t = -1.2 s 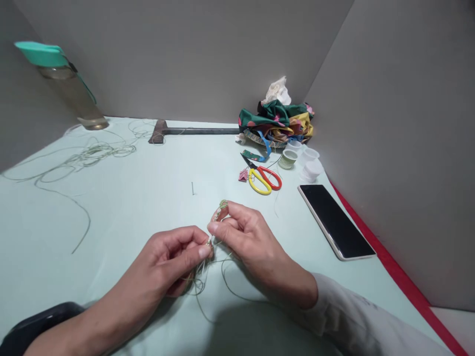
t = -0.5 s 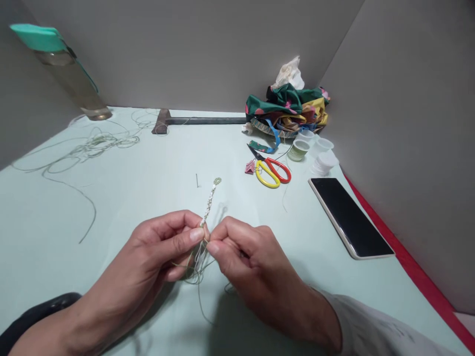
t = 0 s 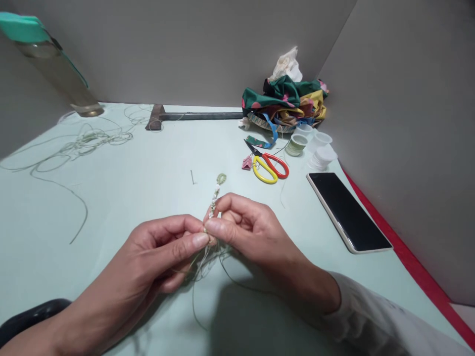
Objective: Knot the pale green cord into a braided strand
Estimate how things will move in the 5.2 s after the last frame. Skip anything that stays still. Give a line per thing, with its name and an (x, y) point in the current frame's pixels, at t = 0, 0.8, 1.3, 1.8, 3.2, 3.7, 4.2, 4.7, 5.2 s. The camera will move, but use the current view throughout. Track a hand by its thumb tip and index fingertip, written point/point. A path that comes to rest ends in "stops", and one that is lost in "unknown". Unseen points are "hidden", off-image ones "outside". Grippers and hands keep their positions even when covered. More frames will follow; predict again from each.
pale green and white braided cord: (212, 210) (211, 210) (206, 211) (219, 219) (280, 200) (262, 188) (256, 187) (235, 165) (217, 170)
right hand: (192, 228)/(212, 227) (199, 225)/(214, 229) (201, 252)/(222, 274) (194, 224)/(194, 224) unknown

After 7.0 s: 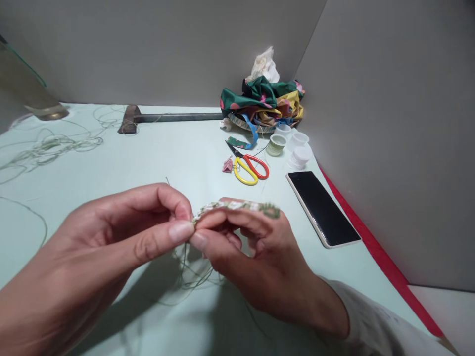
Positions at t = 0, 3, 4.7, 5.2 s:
pale green and white braided cord: (217, 206) (221, 204) (221, 195) (223, 195)
right hand: (188, 236)/(208, 266) (183, 233)/(213, 228) (172, 221)/(203, 215) (181, 209)/(211, 217)

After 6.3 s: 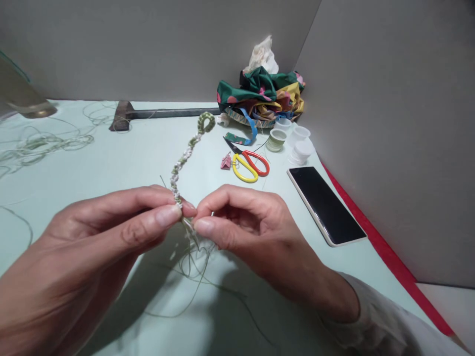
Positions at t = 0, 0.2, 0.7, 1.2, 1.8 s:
pale green and white braided cord: (176, 172) (175, 171) (183, 186) (187, 178) (194, 264)
left hand: (186, 206)/(171, 202) (192, 205)/(175, 207) (191, 194)/(193, 209) (187, 196)/(185, 222) (187, 277)/(162, 334)
right hand: (172, 235)/(202, 232) (185, 223)/(204, 224) (188, 238)/(210, 253) (191, 214)/(191, 220) unknown

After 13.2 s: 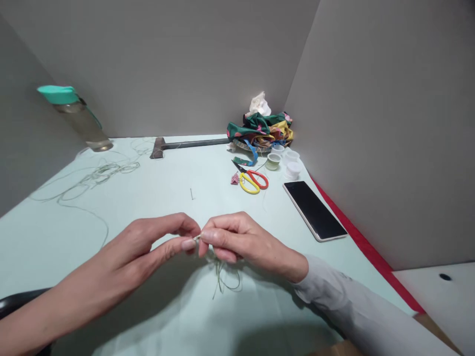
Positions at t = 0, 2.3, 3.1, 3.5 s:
right hand: (195, 236)/(202, 258) (213, 238)/(217, 249) (219, 247)/(212, 253) (214, 242)/(215, 258)

